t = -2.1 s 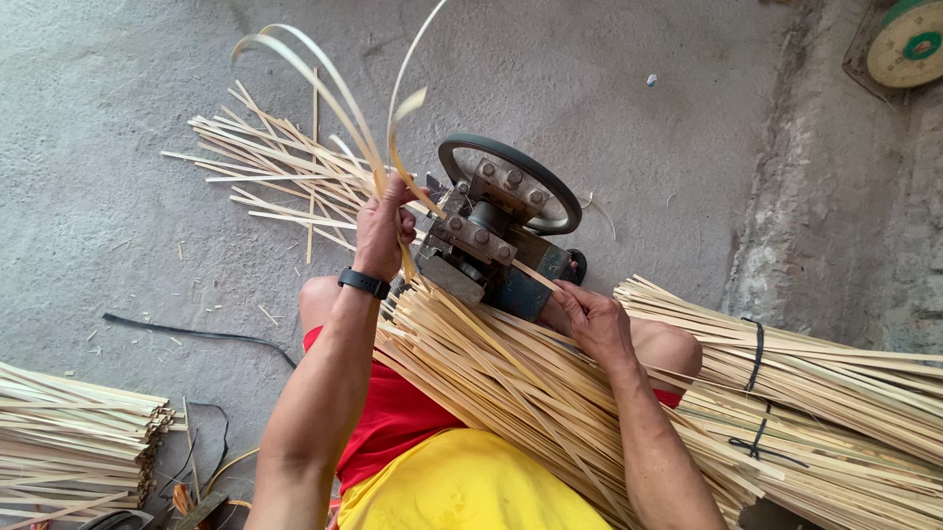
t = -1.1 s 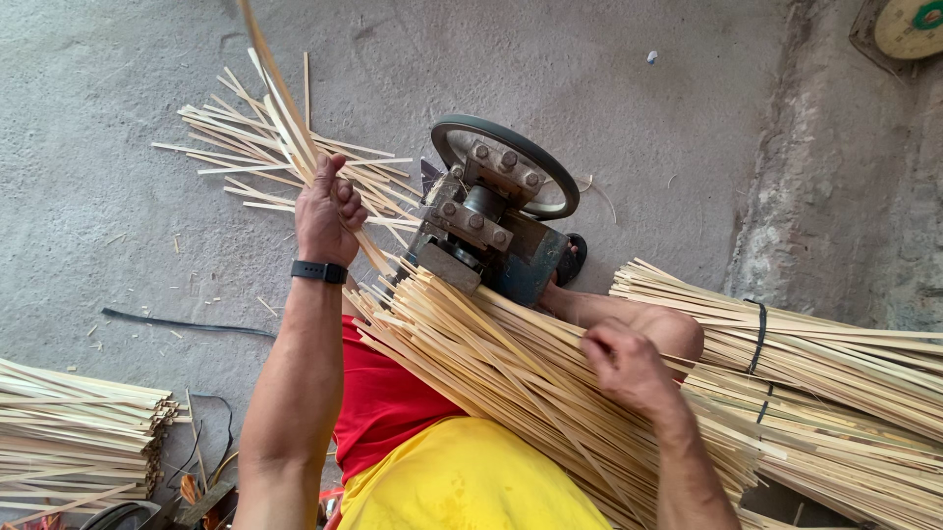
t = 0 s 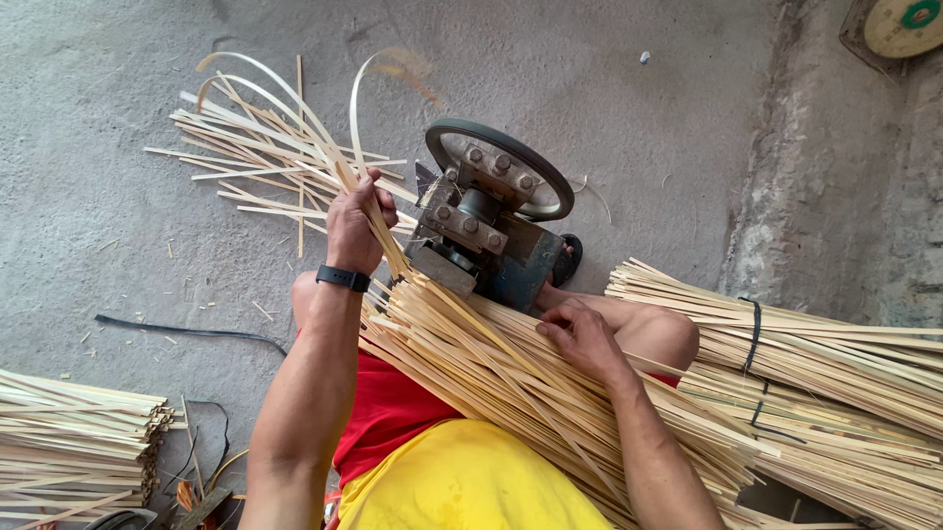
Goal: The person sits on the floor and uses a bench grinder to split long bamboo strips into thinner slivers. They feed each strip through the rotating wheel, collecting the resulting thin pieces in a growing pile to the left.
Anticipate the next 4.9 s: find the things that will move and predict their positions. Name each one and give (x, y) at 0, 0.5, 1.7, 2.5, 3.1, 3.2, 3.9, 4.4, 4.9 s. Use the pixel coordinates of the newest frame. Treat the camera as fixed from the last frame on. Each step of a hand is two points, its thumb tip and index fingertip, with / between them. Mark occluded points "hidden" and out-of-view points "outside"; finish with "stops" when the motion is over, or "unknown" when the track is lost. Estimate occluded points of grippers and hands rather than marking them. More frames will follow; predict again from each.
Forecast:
flat bamboo strip: (572, 334) (607, 347) hidden hidden hidden hidden hidden hidden hidden
flat bamboo strip: hidden hidden (589, 334) (617, 306) (592, 300) (585, 295) hidden hidden hidden
flat bamboo strip: hidden hidden hidden hidden hidden hidden (610, 328) (593, 300) hidden
left hand: (363, 174)/(377, 168) (363, 178)/(370, 172) (387, 174)/(393, 177) (386, 178)/(389, 173) (397, 177)/(395, 173) (395, 174)/(398, 172) (393, 178)/(393, 174) stops
right hand: (539, 327)/(543, 320) (565, 332)/(571, 324) (554, 321)/(556, 317) (608, 305)/(614, 299) (577, 296)/(578, 286) (572, 292)/(572, 281) (605, 328)/(607, 326) (567, 291)/(568, 275) (550, 334)/(550, 324)

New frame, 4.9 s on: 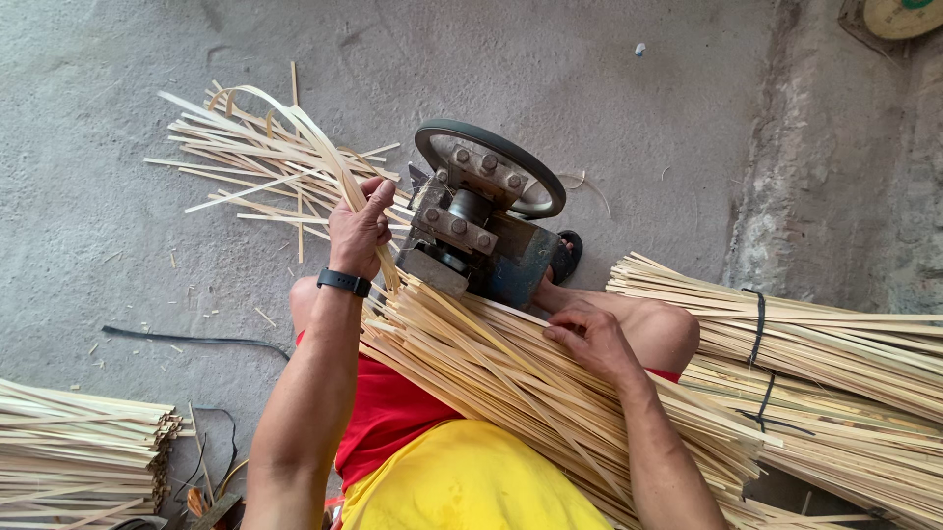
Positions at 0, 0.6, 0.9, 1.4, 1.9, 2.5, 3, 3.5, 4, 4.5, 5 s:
flat bamboo strip: (575, 336) (621, 307) (553, 276) hidden hidden hidden hidden hidden hidden hidden hidden
flat bamboo strip: hidden hidden hidden (576, 344) (631, 307) (562, 277) hidden hidden hidden hidden hidden
flat bamboo strip: hidden hidden hidden hidden hidden hidden hidden (595, 349) (604, 340) (621, 328) (590, 296)
left hand: (387, 186)/(383, 181) (388, 189)/(383, 183) (379, 188)/(376, 184) (386, 190)/(381, 184) (385, 190)/(380, 184) (392, 176)/(394, 165) (379, 171)/(387, 168) (381, 184)/(384, 175) (379, 189)/(379, 181) (376, 194)/(372, 187) (384, 190)/(382, 182)
right hand: (549, 331)/(549, 321) (563, 282)/(567, 277) (554, 281)/(556, 275) (557, 332)/(562, 333) (610, 307)/(618, 295) (553, 283)/(552, 269) (548, 342)/(550, 341) (572, 350)/(573, 333) (589, 341)/(590, 329) (606, 327)/(609, 323) (556, 281)/(559, 276)

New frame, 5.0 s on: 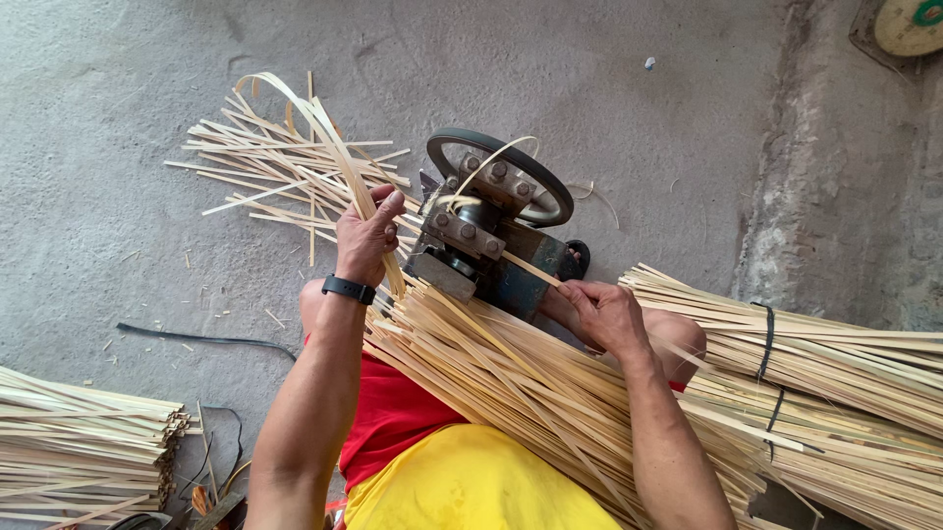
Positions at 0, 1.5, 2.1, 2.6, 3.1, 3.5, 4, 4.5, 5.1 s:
bunch of curled bamboo shavings: (357, 185) (175, 93) (290, 198) (279, 208) (284, 200) (304, 197) (336, 193) (323, 194) (334, 193)
flat bamboo strip: hidden (643, 345) (565, 284) hidden hidden hidden hidden hidden hidden
flat bamboo strip: hidden hidden hidden (576, 341) (608, 345) (646, 314) (572, 290) hidden hidden
flat bamboo strip: hidden hidden hidden hidden hidden hidden (605, 344) (629, 337) (566, 287)
left hand: (395, 196)/(394, 189) (194, 78)/(212, 79) (292, 196)/(321, 201) (253, 192)/(300, 211) (282, 192)/(312, 191) (315, 191)/(335, 196) (372, 191)/(370, 195) (334, 186)/(357, 196) (359, 187)/(364, 197)
right hand: (563, 290)/(566, 285) (610, 330)/(610, 323) (545, 276)/(544, 273) (552, 340)/(557, 336) (588, 344)/(588, 338) (626, 317)/(640, 301) (579, 298)/(580, 296) (598, 323)/(594, 312) (557, 287)/(558, 276)

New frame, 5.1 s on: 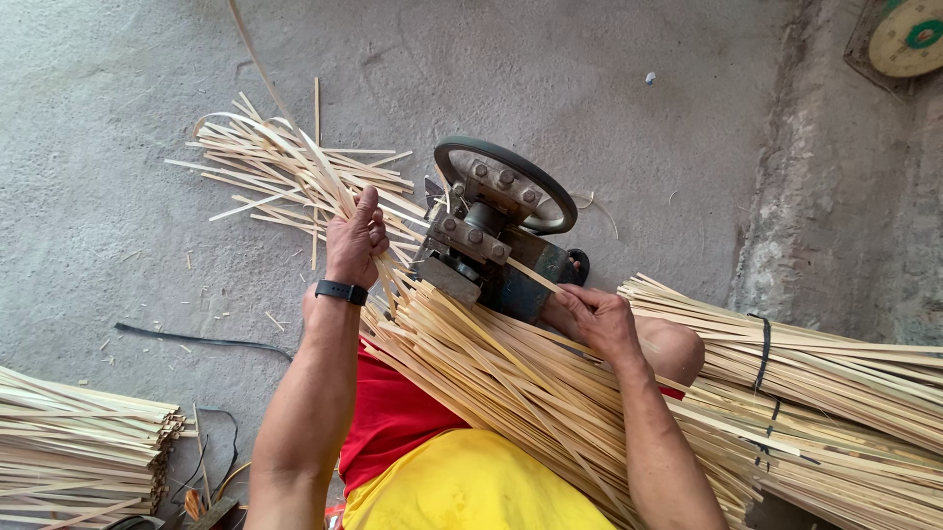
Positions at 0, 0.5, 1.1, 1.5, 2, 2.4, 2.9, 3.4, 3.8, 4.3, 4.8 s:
bunch of curled bamboo shavings: (340, 197) (341, 197) (345, 198) (344, 204) (345, 204) (347, 203) (362, 198) stops
flat bamboo strip: hidden (599, 343) (606, 309) (556, 285) hidden hidden hidden hidden hidden hidden hidden
flat bamboo strip: hidden hidden hidden hidden (605, 356) (645, 327) (605, 318) (578, 303) hidden hidden hidden
flat bamboo strip: hidden hidden hidden hidden hidden hidden hidden hidden (598, 346) (626, 324) (512, 264)
left hand: (366, 191)/(369, 201) (374, 196)/(375, 202) (381, 200)/(382, 203) (378, 200)/(378, 202) (378, 203)/(379, 204) (382, 204)/(382, 203) (396, 201)/(396, 200) (395, 194)/(399, 196) (394, 196)/(396, 196) (395, 198)/(398, 198) (395, 204)/(395, 202)
right hand: (558, 295)/(559, 283) (578, 339)/(580, 334) (569, 294)/(572, 288) (563, 303)/(566, 294) (580, 346)/(581, 342) (611, 319)/(616, 314) (575, 308)/(576, 300) (565, 297)/(567, 285) (566, 340)/(567, 331) (561, 296)/(561, 284) (551, 339)/(552, 326)

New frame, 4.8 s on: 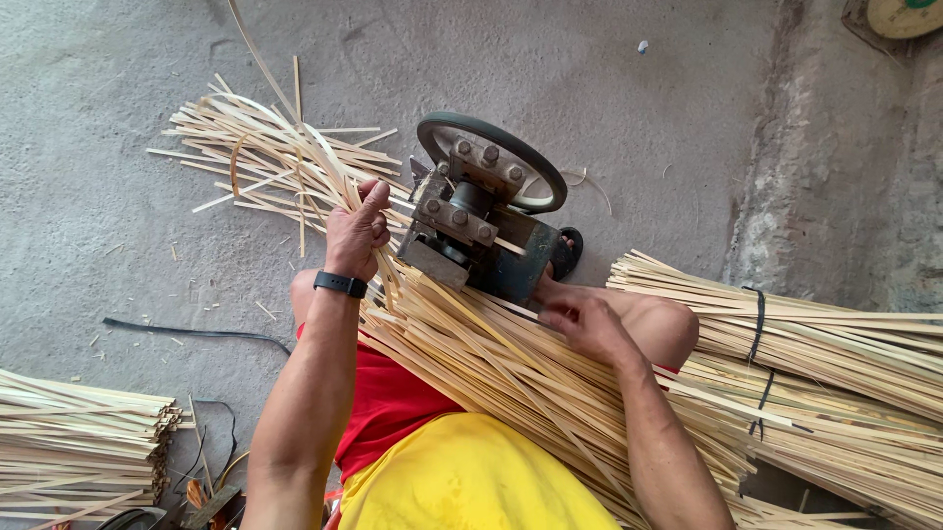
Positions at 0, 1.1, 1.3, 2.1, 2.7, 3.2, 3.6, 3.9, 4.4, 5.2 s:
bunch of curled bamboo shavings: (345, 185) (342, 186) (345, 186) (346, 189) (343, 190) (345, 183) (341, 185) (342, 185) (340, 184) (366, 162)
flat bamboo strip: hidden hidden (575, 338) (621, 333) (620, 299) (567, 279) hidden hidden hidden hidden
flat bamboo strip: hidden hidden hidden hidden (650, 345) (620, 338) (618, 343) (648, 312) (595, 292) hidden
left hand: (380, 187)/(380, 184) (379, 188)/(377, 183) (384, 189)/(381, 183) (384, 194)/(378, 187) (382, 193)/(377, 187) (383, 187)/(379, 182) (381, 189)/(376, 183) (383, 191)/(377, 184) (381, 190)/(377, 184) (396, 169)/(401, 164)
right hand: (545, 319)/(546, 306) (561, 290)/(558, 289) (549, 335)/(550, 329) (587, 330)/(587, 318) (630, 308)/(634, 297) (589, 296)/(588, 285) (591, 345)/(590, 335) (606, 300)/(609, 287) (555, 279)/(558, 264) (572, 287)/(579, 277)

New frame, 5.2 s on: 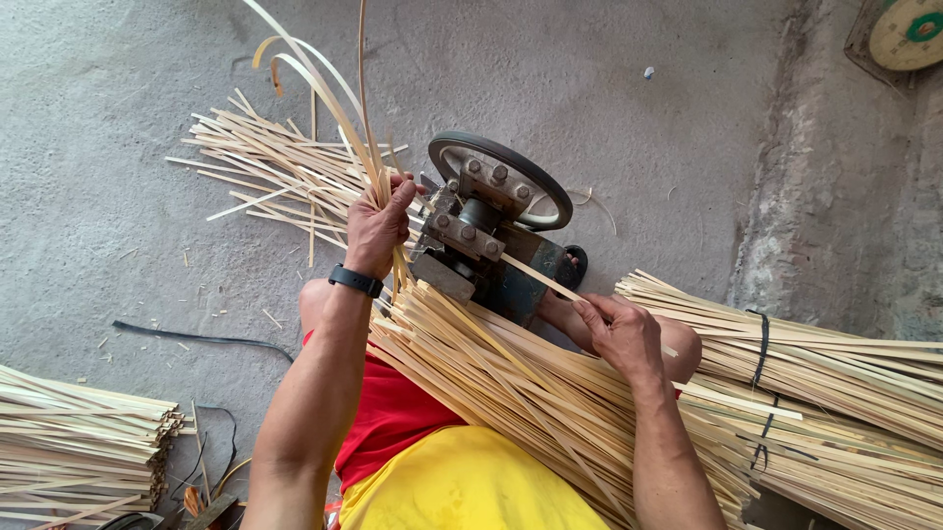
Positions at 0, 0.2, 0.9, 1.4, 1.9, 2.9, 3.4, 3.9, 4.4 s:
bunch of curled bamboo shavings: (377, 177) (375, 177) (317, 148) (289, 121) (52, 138) (291, 187) (316, 198) (313, 207) (292, 211)
flat bamboo strip: (586, 303) (585, 303) (590, 306) (553, 281) hidden hidden hidden hidden hidden
flat bamboo strip: hidden hidden hidden hidden (586, 358) (605, 315) (598, 310) hidden hidden
flat bamboo strip: hidden hidden hidden hidden hidden hidden hidden (576, 352) (625, 328)
left hand: (407, 184)/(411, 179) (402, 185)/(407, 182) (359, 152)/(363, 160) (330, 118)/(332, 121) (71, 112)/(80, 112) (315, 189)/(332, 197) (344, 199)/(345, 216) (341, 209)/(346, 216) (322, 211)/(328, 216)
right hand: (576, 305)/(582, 295) (579, 305)/(588, 296) (595, 323)/(605, 307) (602, 329)/(604, 318) (565, 347)/(566, 341) (562, 296)/(567, 284) (553, 286)/(555, 275) (551, 344)/(555, 340) (619, 320)/(622, 315)

